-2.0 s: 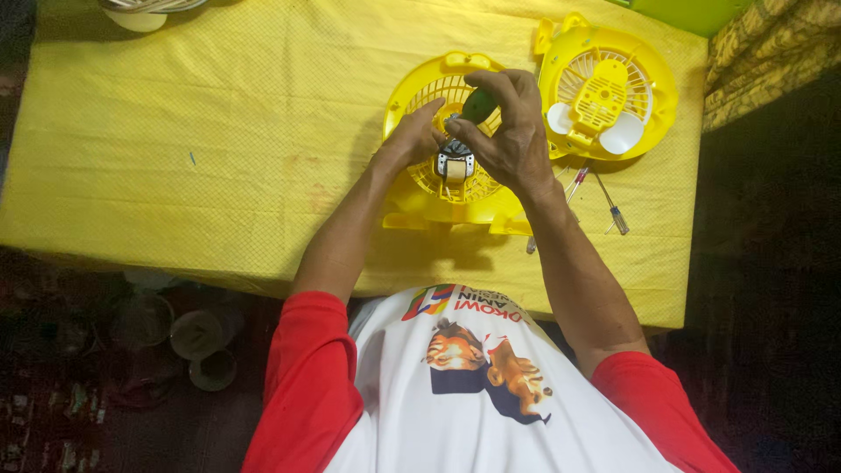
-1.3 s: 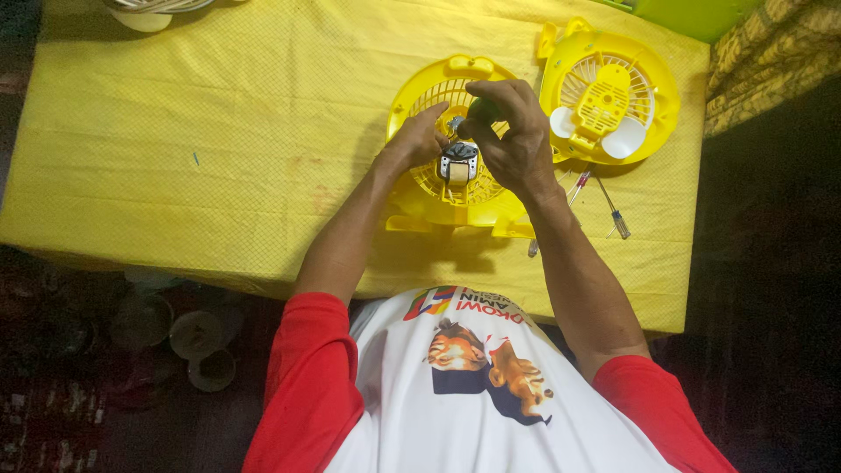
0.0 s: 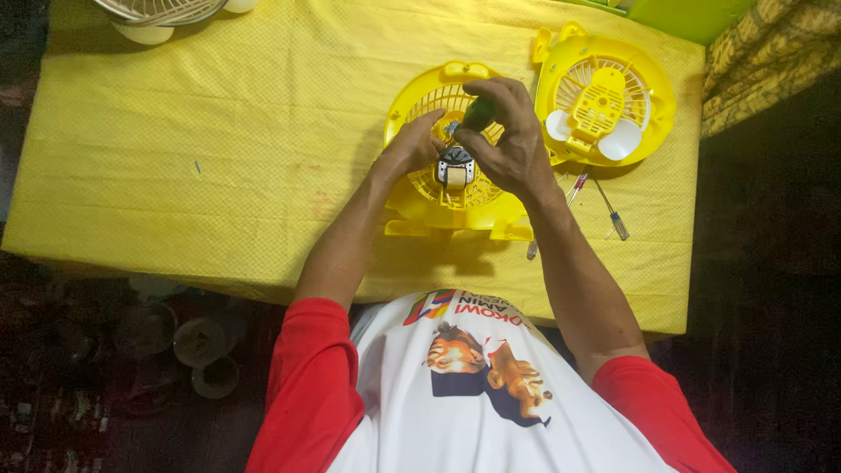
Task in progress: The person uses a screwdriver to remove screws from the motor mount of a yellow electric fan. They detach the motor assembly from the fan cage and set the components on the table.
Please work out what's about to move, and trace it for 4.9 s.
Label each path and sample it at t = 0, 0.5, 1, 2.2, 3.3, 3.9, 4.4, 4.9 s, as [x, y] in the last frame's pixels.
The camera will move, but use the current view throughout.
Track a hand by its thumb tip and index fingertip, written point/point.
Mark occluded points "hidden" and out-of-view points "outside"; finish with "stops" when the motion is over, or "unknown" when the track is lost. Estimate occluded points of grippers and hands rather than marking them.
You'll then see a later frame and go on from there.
green-handled screwdriver: [474, 120] [474, 122] [476, 121] [476, 123] [477, 121] [480, 123] [484, 124] [527, 129]
right hand: [464, 134]/[471, 93] [464, 137]/[472, 100] [462, 134]/[474, 92] [463, 136]/[475, 99] [477, 130]/[473, 89] [468, 129]/[478, 92] [473, 133]/[482, 94] [534, 134]/[558, 103]

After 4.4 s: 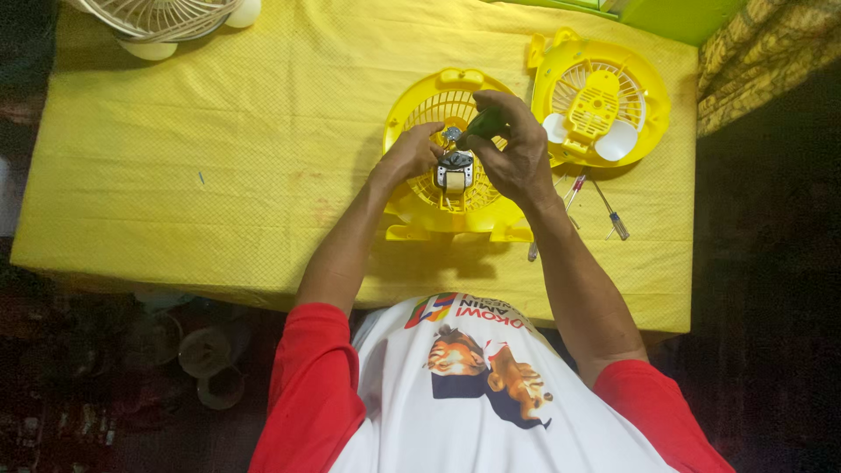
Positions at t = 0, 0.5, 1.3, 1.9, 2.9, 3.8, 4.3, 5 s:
green-handled screwdriver: [480, 127] [523, 131] [540, 141] [542, 141] [516, 153] [498, 161] [512, 156] [537, 149]
left hand: [432, 161]/[442, 124] [432, 150]/[455, 110] [437, 155]/[463, 118] [441, 154]/[466, 113] [435, 161]/[456, 113] [444, 161]/[455, 106] [441, 165]/[459, 114] [448, 159]/[457, 103]
right hand: [469, 137]/[477, 98] [529, 136]/[552, 105] [551, 143]/[579, 116] [552, 144]/[579, 118] [520, 161]/[539, 132] [494, 172]/[507, 143] [513, 165]/[533, 137] [550, 159]/[574, 131]

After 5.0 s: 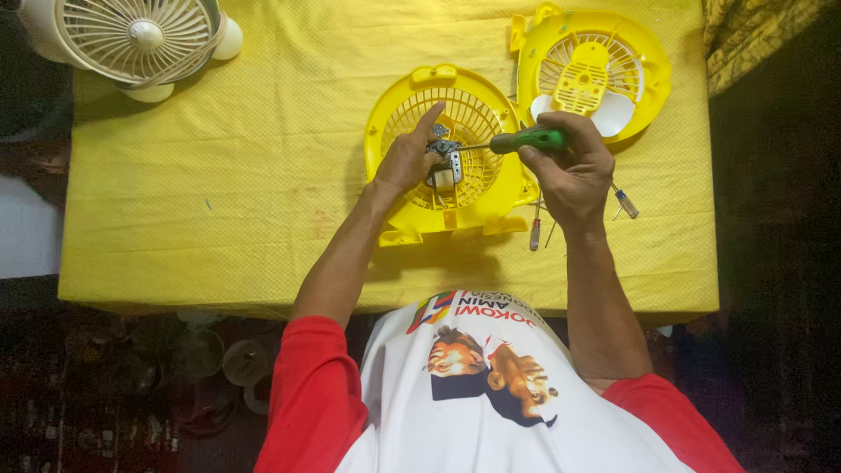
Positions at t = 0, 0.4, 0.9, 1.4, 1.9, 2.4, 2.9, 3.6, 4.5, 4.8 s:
green-handled screwdriver: [509, 143] [524, 139] [568, 149] [696, 197] [755, 219] [747, 218] [743, 220] [676, 181] [509, 139] [485, 112]
metal rotor with bracket: [443, 150] [444, 142] [475, 145] [565, 174] [602, 218] [599, 213] [603, 212] [596, 203] stops
left hand: [439, 159]/[439, 102] [438, 155]/[431, 89] [469, 156]/[461, 107] [561, 174]/[563, 143] [599, 223]/[603, 181] [592, 211]/[603, 173] [593, 205]/[608, 173] [558, 174]/[564, 149] [407, 136]/[406, 109] [408, 124]/[409, 98]
right hand: [524, 151]/[543, 120] [543, 146]/[565, 118] [590, 158]/[625, 128] [718, 207]/[773, 189] [770, 222]/[812, 203] [765, 220]/[804, 198] [762, 223]/[799, 202] [697, 188]/[743, 161] [522, 140]/[554, 101] [495, 116]/[519, 74]

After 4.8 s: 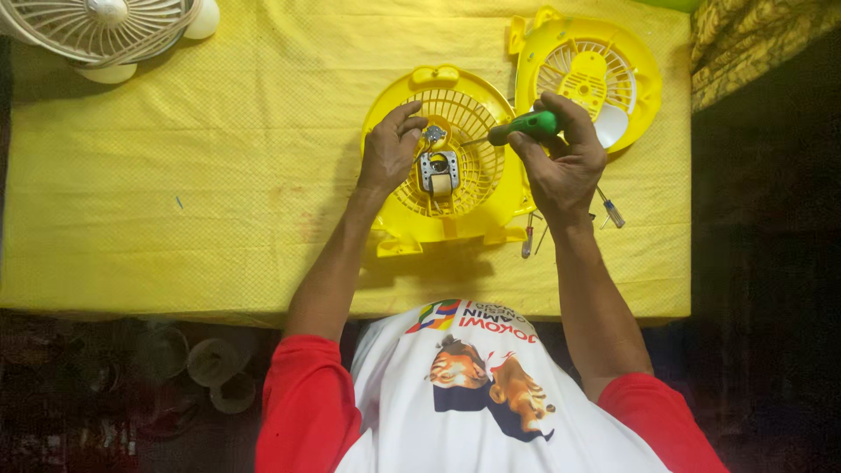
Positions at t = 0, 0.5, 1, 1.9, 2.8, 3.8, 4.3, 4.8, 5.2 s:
green-handled screwdriver: [506, 133] [493, 98] [486, 91] [487, 88] [481, 87] [476, 92] stops
left hand: [415, 130]/[416, 102] [452, 116]/[462, 87] [465, 117]/[473, 88] [473, 118]/[479, 96] [452, 94]/[456, 75] stops
right hand: [516, 136]/[545, 98] [497, 104]/[521, 62] [487, 97]/[508, 55] [482, 94]/[504, 52] [476, 89]/[498, 41] [468, 97]/[477, 56] [463, 99]/[473, 46] [461, 105]/[467, 49] [478, 98]/[475, 52]

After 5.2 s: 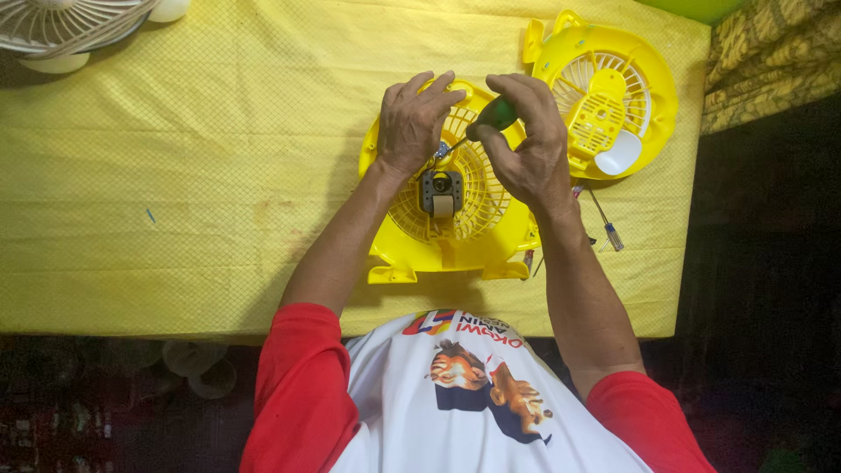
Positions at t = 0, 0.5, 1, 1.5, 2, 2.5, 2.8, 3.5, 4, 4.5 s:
green-handled screwdriver: [485, 124] [483, 127] [485, 131] [490, 129] [490, 130] [491, 127] [492, 128] [523, 136] [538, 141] [543, 147]
left hand: [449, 108]/[461, 93] [450, 106]/[460, 90] [441, 105]/[461, 92] [446, 142]/[473, 114] [443, 139]/[458, 124] [447, 141]/[464, 112] [446, 142]/[464, 112] [447, 129]/[461, 110] [450, 129]/[465, 109] [451, 129]/[465, 104]
right hand: [489, 126]/[494, 82] [477, 136]/[486, 96] [485, 132]/[494, 91] [497, 134]/[502, 88] [502, 134]/[506, 85] [495, 136]/[508, 84] [502, 131]/[516, 89] [531, 142]/[559, 106] [549, 148]/[576, 113] [556, 151]/[589, 120]

